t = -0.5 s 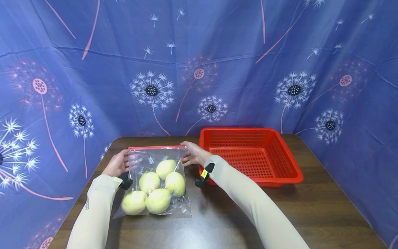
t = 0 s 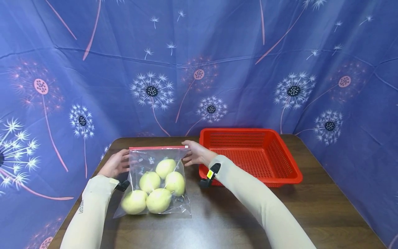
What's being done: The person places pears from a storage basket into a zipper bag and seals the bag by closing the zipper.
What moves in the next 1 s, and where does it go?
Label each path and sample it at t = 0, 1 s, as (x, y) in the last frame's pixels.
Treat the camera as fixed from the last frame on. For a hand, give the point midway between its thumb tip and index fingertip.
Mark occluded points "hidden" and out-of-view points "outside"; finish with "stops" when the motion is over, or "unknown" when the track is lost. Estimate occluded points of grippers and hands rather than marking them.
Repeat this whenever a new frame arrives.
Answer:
right hand: (185, 147) (198, 147)

